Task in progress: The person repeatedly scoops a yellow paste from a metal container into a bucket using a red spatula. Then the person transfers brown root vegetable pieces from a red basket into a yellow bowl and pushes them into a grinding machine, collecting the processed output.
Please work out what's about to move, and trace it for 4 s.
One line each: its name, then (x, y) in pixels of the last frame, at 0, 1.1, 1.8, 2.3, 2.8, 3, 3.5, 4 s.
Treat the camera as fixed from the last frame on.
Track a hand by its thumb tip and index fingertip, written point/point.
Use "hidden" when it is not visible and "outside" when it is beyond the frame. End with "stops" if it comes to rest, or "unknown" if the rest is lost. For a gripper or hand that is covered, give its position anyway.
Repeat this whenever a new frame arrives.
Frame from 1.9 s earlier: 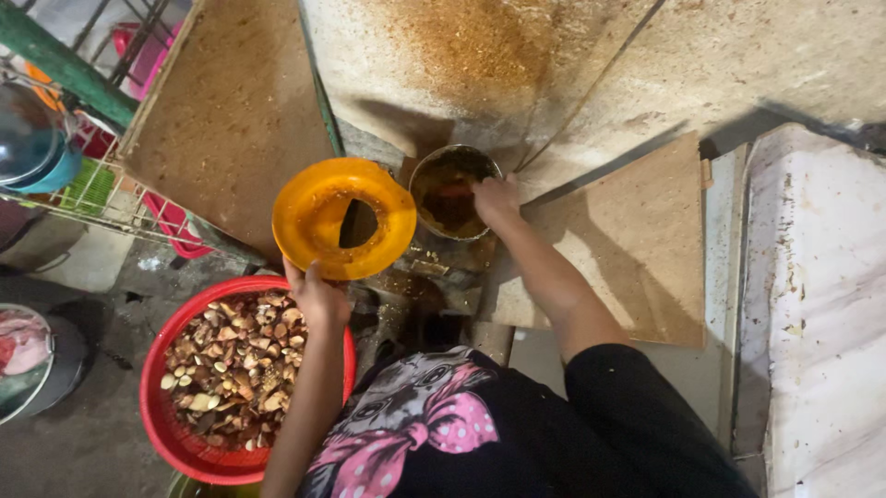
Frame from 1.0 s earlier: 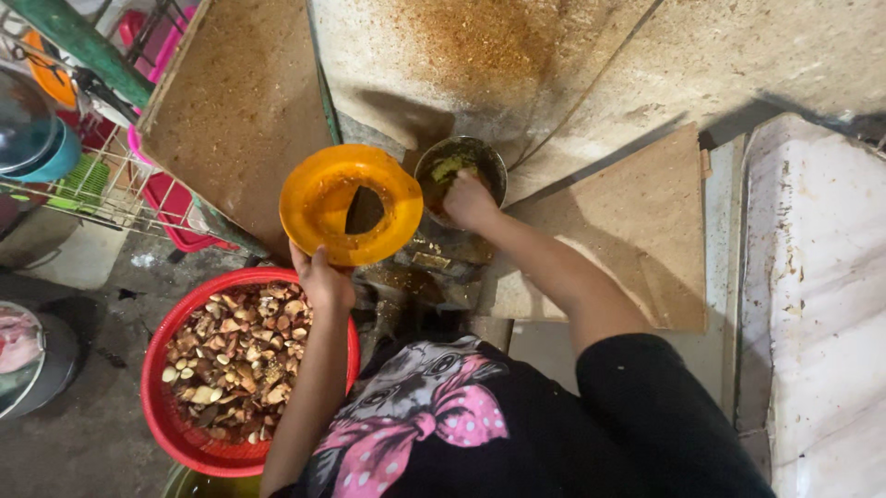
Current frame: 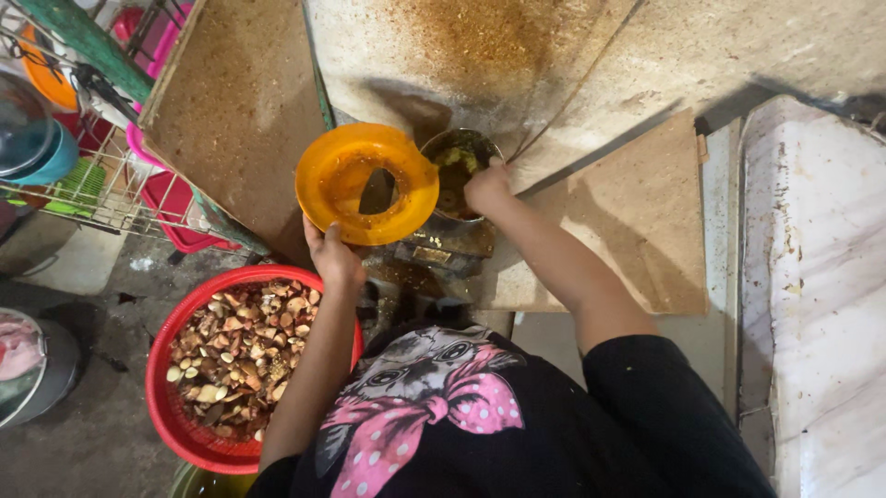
red plastic spatula: hidden (471, 138) (470, 182) (469, 210) (499, 169) (501, 165) (472, 199) (482, 161)
left hand: (334, 221)/(306, 200) (341, 225)/(314, 209) (338, 226)/(311, 204) (344, 218)/(317, 197) (348, 221)/(324, 199) (348, 213)/(319, 188) (352, 220)/(328, 198) (332, 233)/(306, 216)
right hand: (479, 194)/(483, 195) (495, 144)/(493, 142) (488, 183)/(487, 187) (487, 213)/(491, 215) (515, 192)/(515, 170) (514, 190)/(516, 166) (494, 210)/(488, 203) (507, 180)/(503, 176)

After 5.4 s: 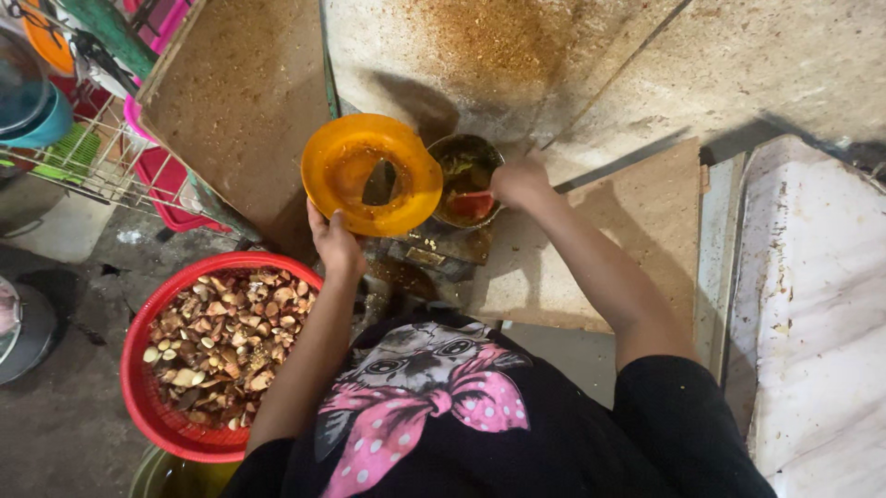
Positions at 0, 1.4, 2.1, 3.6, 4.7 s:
red plastic spatula: (473, 203) (470, 173) hidden (476, 161) (453, 213)
right hand: (498, 192)/(504, 192) (495, 172)/(497, 179) (486, 171)/(493, 169) (503, 173)/(502, 177) (471, 209)/(471, 214)

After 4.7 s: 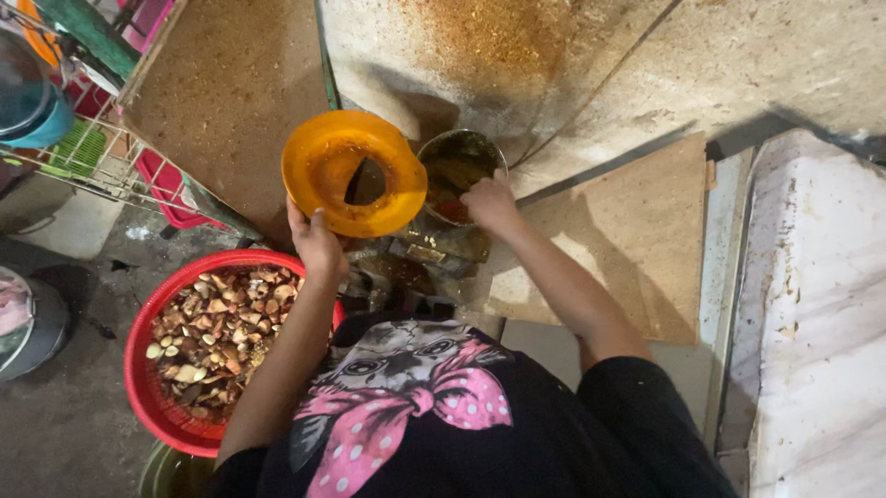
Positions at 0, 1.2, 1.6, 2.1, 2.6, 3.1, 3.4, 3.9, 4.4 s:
yellow plastic bowl with a hole: (353, 174) (357, 177) (346, 180) (361, 174) (370, 176) (373, 183) (368, 191) (364, 189) (347, 185)
red plastic spatula: (454, 209) (448, 166) (463, 161) (482, 154) (478, 165) (473, 177) (507, 193) (418, 277) (434, 275)
left hand: (322, 210)/(296, 184) (328, 217)/(300, 195) (318, 218)/(291, 193) (330, 210)/(305, 186) (338, 212)/(311, 191) (341, 215)/(315, 195) (335, 226)/(313, 206) (323, 224)/(299, 198) (310, 223)/(284, 198)
right hand: (472, 204)/(472, 209) (473, 171)/(472, 172) (459, 202)/(461, 198) (497, 159)/(499, 160) (489, 208)/(489, 205) (493, 208)/(501, 210) (503, 234)/(507, 222) (408, 281)/(413, 289) (436, 281)/(431, 293)

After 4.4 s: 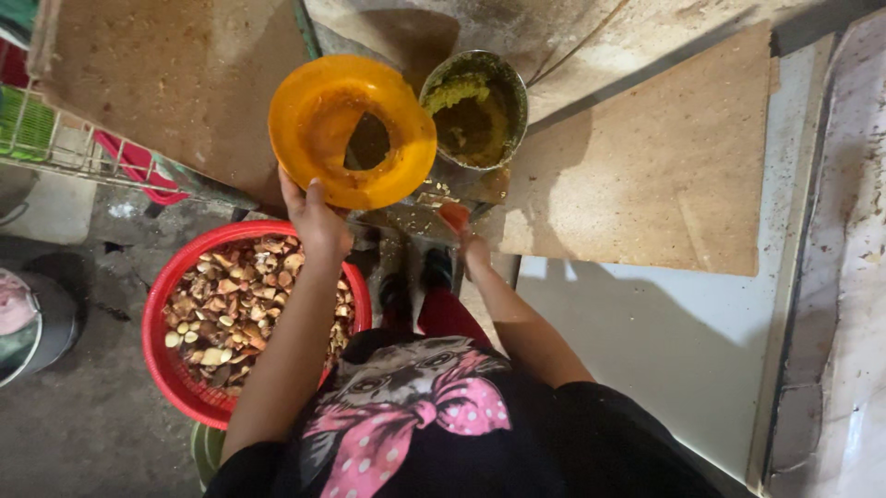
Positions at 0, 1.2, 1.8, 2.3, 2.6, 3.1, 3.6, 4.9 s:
yellow plastic bowl with a hole: (352, 131) (257, 327) (243, 332) stops
red plastic spatula: (455, 220) (468, 135) (470, 123) (472, 111) (499, 106) (396, 167) hidden (451, 80)
lump of yellow paste: hidden hidden hidden (458, 97) (483, 90) (366, 157) (176, 401) (239, 438)
left hand: (317, 181)/(282, 156) (218, 345)/(185, 348) (261, 284)/(238, 275) (388, 159)/(364, 131) (459, 142)/(433, 114) (402, 176)/(400, 168) (256, 368)/(251, 361) (300, 192)/(282, 174)
right hand: (458, 227)/(454, 240) (461, 116)/(457, 120) (423, 102)/(424, 109) (462, 121)/(468, 125) (488, 118)/(494, 119) (391, 183)/(376, 165) (223, 386)/(221, 371) (467, 116)/(458, 91)

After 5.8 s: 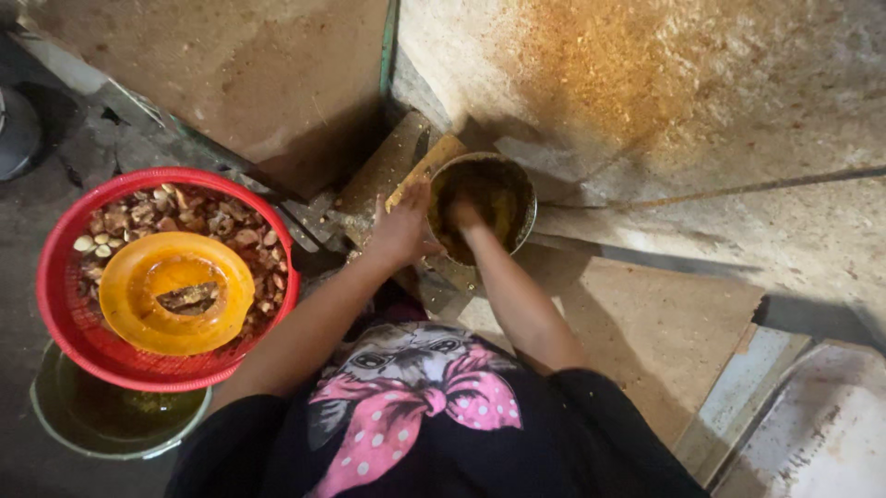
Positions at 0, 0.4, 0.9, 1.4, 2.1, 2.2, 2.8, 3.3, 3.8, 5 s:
red plastic spatula: hidden hidden (522, 226) hidden hidden hidden hidden hidden hidden (105, 327)
lump of yellow paste: hidden hidden hidden hidden hidden hidden (466, 225) (489, 199) (482, 205) (152, 363)
left hand: (441, 258)/(423, 181) (442, 259)/(423, 183) (442, 259)/(423, 183) (444, 259)/(423, 182) (447, 256)/(426, 182) (446, 255)/(428, 184) (451, 257)/(433, 184) (440, 226)/(433, 177) (430, 200)/(425, 173) (89, 451)/(109, 422)
right hand: (449, 219)/(444, 208) (473, 239)/(450, 227) (482, 250)/(473, 238) (483, 240)/(471, 230) (478, 245)/(471, 232) (477, 247)/(470, 234) (475, 242)/(466, 229) (497, 221)/(489, 208) (492, 230)/(487, 213) (162, 326)/(111, 311)

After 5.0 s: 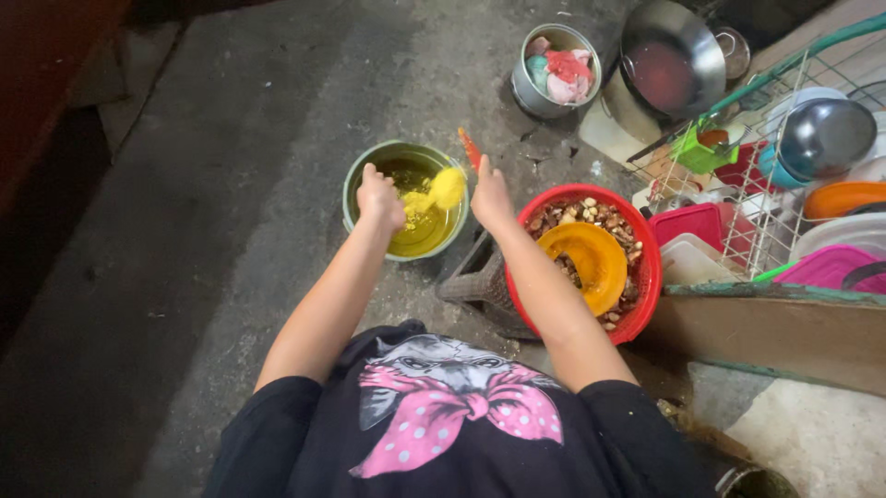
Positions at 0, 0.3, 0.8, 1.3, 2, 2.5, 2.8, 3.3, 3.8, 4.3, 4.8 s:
red plastic spatula: (472, 151) (488, 162) (679, 341) outside (697, 475) outside hidden hidden hidden hidden (495, 155)
lump of yellow paste: (446, 188) (444, 195) (440, 207) hidden hidden hidden hidden hidden hidden hidden hidden
lump of yellow paste: hidden hidden hidden hidden hidden hidden (630, 448) (683, 466) (674, 415) (553, 198) (444, 188)
left hand: (369, 164)/(385, 168) (401, 156)/(411, 163) (613, 234)/(618, 244) (671, 457)/(715, 421) (662, 476)/(719, 431) (662, 477)/(719, 429) (662, 480)/(719, 429) (733, 416)/(734, 393) (713, 382)/(709, 379) (528, 157)/(537, 145) (390, 168)/(390, 163)
right hand: (478, 187)/(487, 152) (480, 187)/(480, 174) (669, 368)/(669, 353) (730, 480)/(726, 487) (662, 460)/(663, 454) (645, 455)/(643, 449) (645, 449)/(637, 462) (691, 482)/(680, 479) (695, 435)/(684, 433) (572, 198)/(580, 214) (488, 173)/(489, 164)

